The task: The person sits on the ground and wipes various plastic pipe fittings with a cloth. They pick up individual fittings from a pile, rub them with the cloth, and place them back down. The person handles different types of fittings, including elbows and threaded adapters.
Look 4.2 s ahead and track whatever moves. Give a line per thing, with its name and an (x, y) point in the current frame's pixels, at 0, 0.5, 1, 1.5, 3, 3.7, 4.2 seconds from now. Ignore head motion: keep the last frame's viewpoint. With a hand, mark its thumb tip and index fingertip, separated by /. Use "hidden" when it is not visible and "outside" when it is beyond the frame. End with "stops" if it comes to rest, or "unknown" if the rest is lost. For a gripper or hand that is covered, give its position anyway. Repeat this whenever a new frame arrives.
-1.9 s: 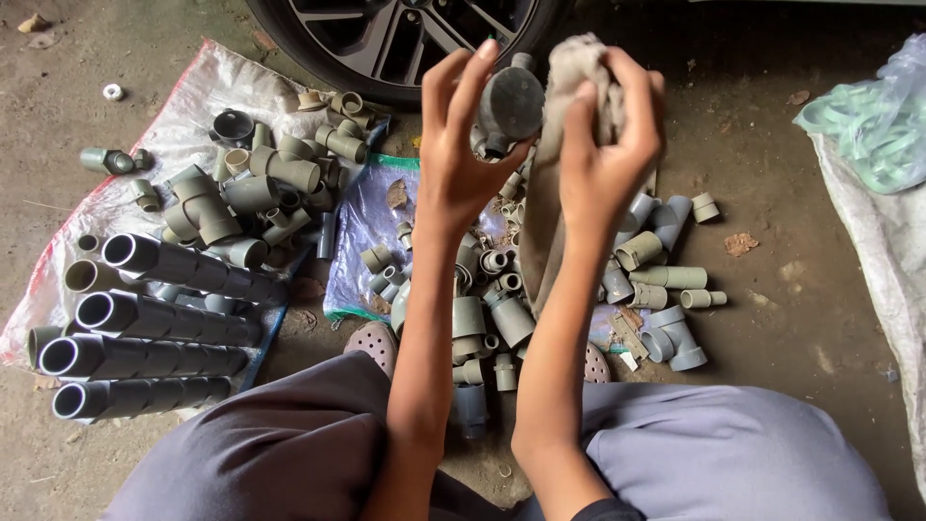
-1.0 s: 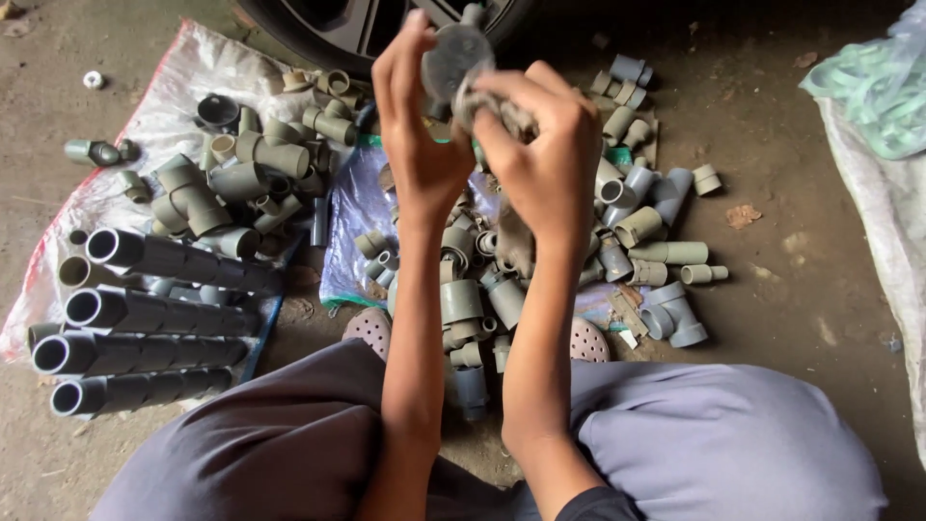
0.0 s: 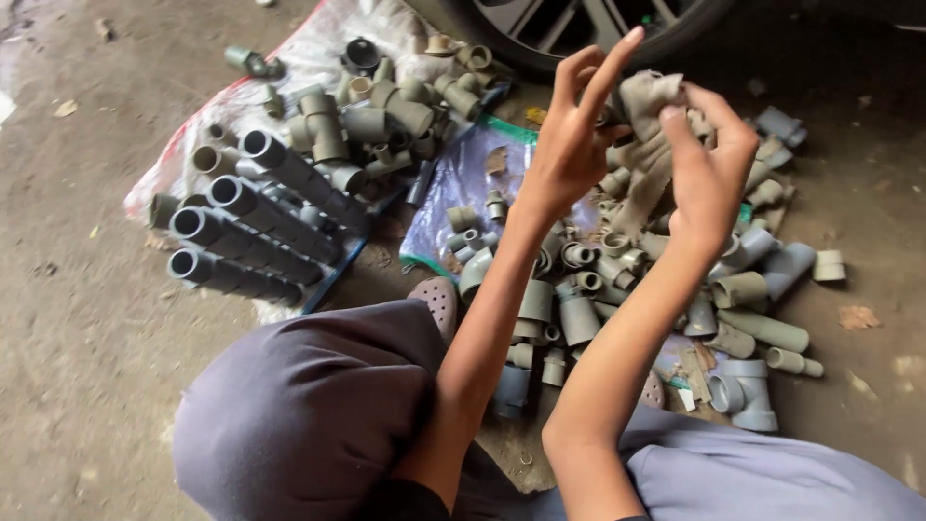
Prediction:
beige wiping cloth: (647, 137) (563, 172) (648, 143) (738, 223) (707, 159) (603, 162) (665, 178)
dark gray round junction box fitting: (611, 113) (435, 175) (404, 69) stops
gray threaded pipe adapter: hidden hidden hidden hidden (596, 148) (580, 146) (622, 173)
left hand: (612, 127)/(630, 45) (413, 171)/(412, 175) (486, 143)/(490, 135) (560, 218)/(552, 205) (575, 151)/(561, 122) (581, 155)/(572, 106) (609, 199)/(623, 148)
right hand: (669, 109)/(670, 80) (583, 115)/(589, 88) (658, 131)/(677, 113) (807, 188)/(825, 185) (734, 141)/(744, 137) (638, 123)/(668, 102) (728, 128)/(757, 117)

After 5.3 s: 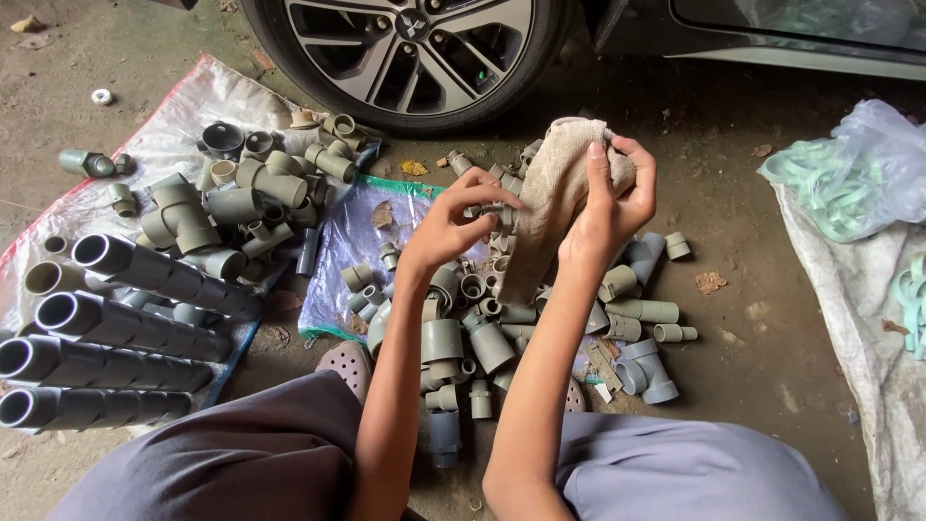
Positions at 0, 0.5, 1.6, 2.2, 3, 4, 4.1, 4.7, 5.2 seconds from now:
beige wiping cloth: (554, 188) (555, 175) (488, 203) (505, 196) (498, 235) (504, 220) (503, 219) (511, 223) (552, 202)
gray threaded pipe adapter: (502, 216) (505, 212) (470, 185) (492, 158) (511, 163) (508, 167) (504, 170) (512, 168) (504, 169)
left hand: (490, 218)/(514, 205) (493, 214)/(519, 203) (453, 188)/(477, 174) (475, 164)/(474, 134) (517, 196)/(511, 126) (496, 170)/(509, 144) (493, 172)/(509, 146) (520, 183)/(511, 147) (464, 193)/(496, 152)
right hand: (596, 144)/(616, 142) (596, 141)/(615, 139) (472, 197)/(480, 156) (498, 171)/(519, 120) (550, 134)/(519, 148) (547, 141)/(521, 150) (543, 140)/(520, 152) (553, 140)/(527, 157) (599, 143)/(580, 153)

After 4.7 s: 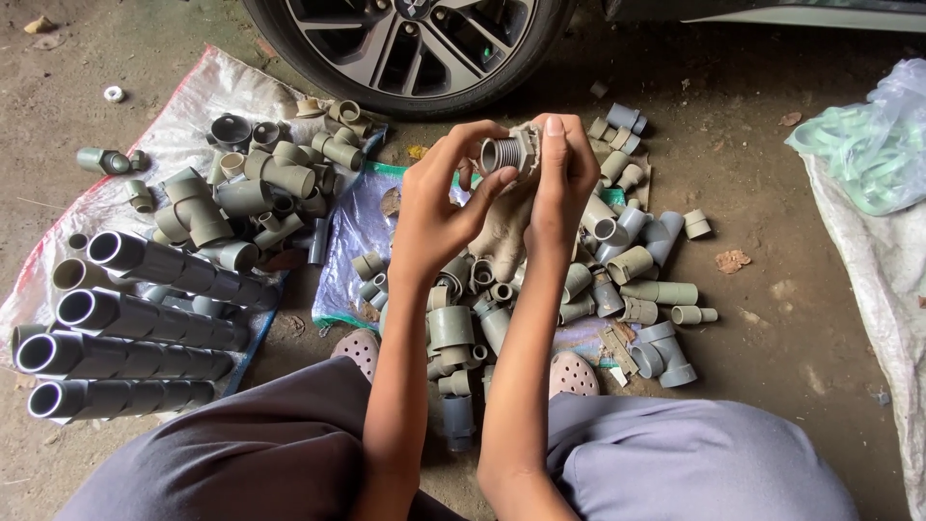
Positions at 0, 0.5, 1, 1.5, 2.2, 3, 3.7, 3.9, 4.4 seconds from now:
beige wiping cloth: (509, 210) (550, 187) (510, 197) (496, 194) (482, 195) (492, 200) (505, 198) (492, 195) (489, 190)
gray threaded pipe adapter: (508, 152) (500, 154) (493, 153) (473, 146) (457, 136) (468, 138) (487, 139) (470, 139) (467, 129)
left hand: (516, 168)/(505, 130) (460, 180)/(489, 136) (465, 171)/(488, 131) (466, 150)/(463, 116) (454, 137)/(442, 120) (469, 141)/(454, 127) (484, 142)/(464, 121) (472, 136)/(451, 120) (460, 120)/(446, 143)
right hand: (552, 120)/(525, 140) (598, 122)/(580, 134) (520, 124)/(532, 115) (491, 123)/(483, 132) (487, 125)/(470, 135) (494, 124)/(485, 130) (509, 122)/(502, 130) (495, 134)/(490, 151) (492, 133)/(486, 138)

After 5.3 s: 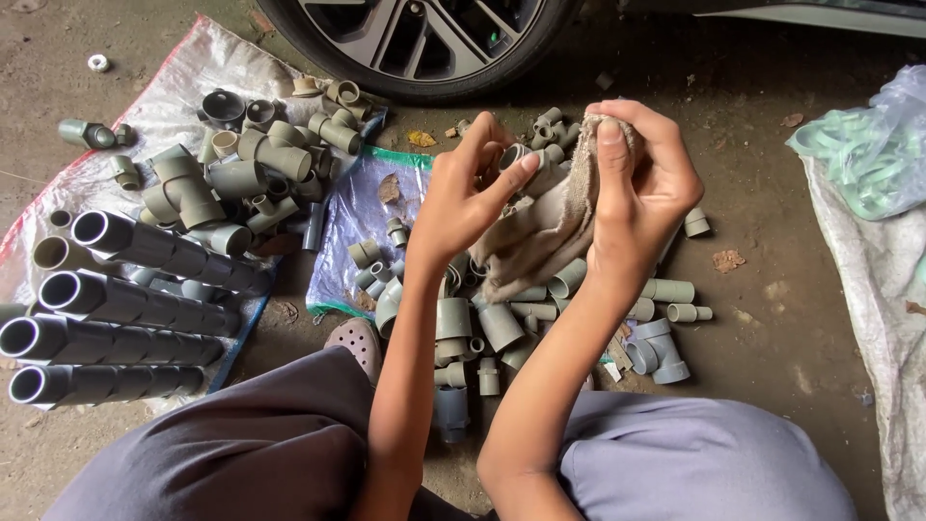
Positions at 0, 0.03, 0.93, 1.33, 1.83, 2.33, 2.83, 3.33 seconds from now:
beige wiping cloth: (557, 217) (554, 217) (533, 223) (541, 192) (519, 206) (502, 183) (519, 173) (522, 158)
gray threaded pipe adapter: (527, 166) (528, 168) (512, 153) (512, 153) (502, 149) (484, 131) (509, 127) (513, 116)
left hand: (533, 161)/(517, 152) (534, 164)/(518, 154) (524, 143)/(509, 135) (519, 145)/(507, 136) (508, 146)/(492, 135) (486, 133)/(469, 121) (510, 133)/(492, 115) (504, 123)/(489, 110)
right hand: (608, 119)/(605, 110) (608, 119)/(605, 110) (535, 134)/(535, 125) (559, 121)/(561, 114) (544, 128)/(553, 119) (515, 128)/(518, 114) (535, 116)/(545, 110) (583, 107)/(578, 96)

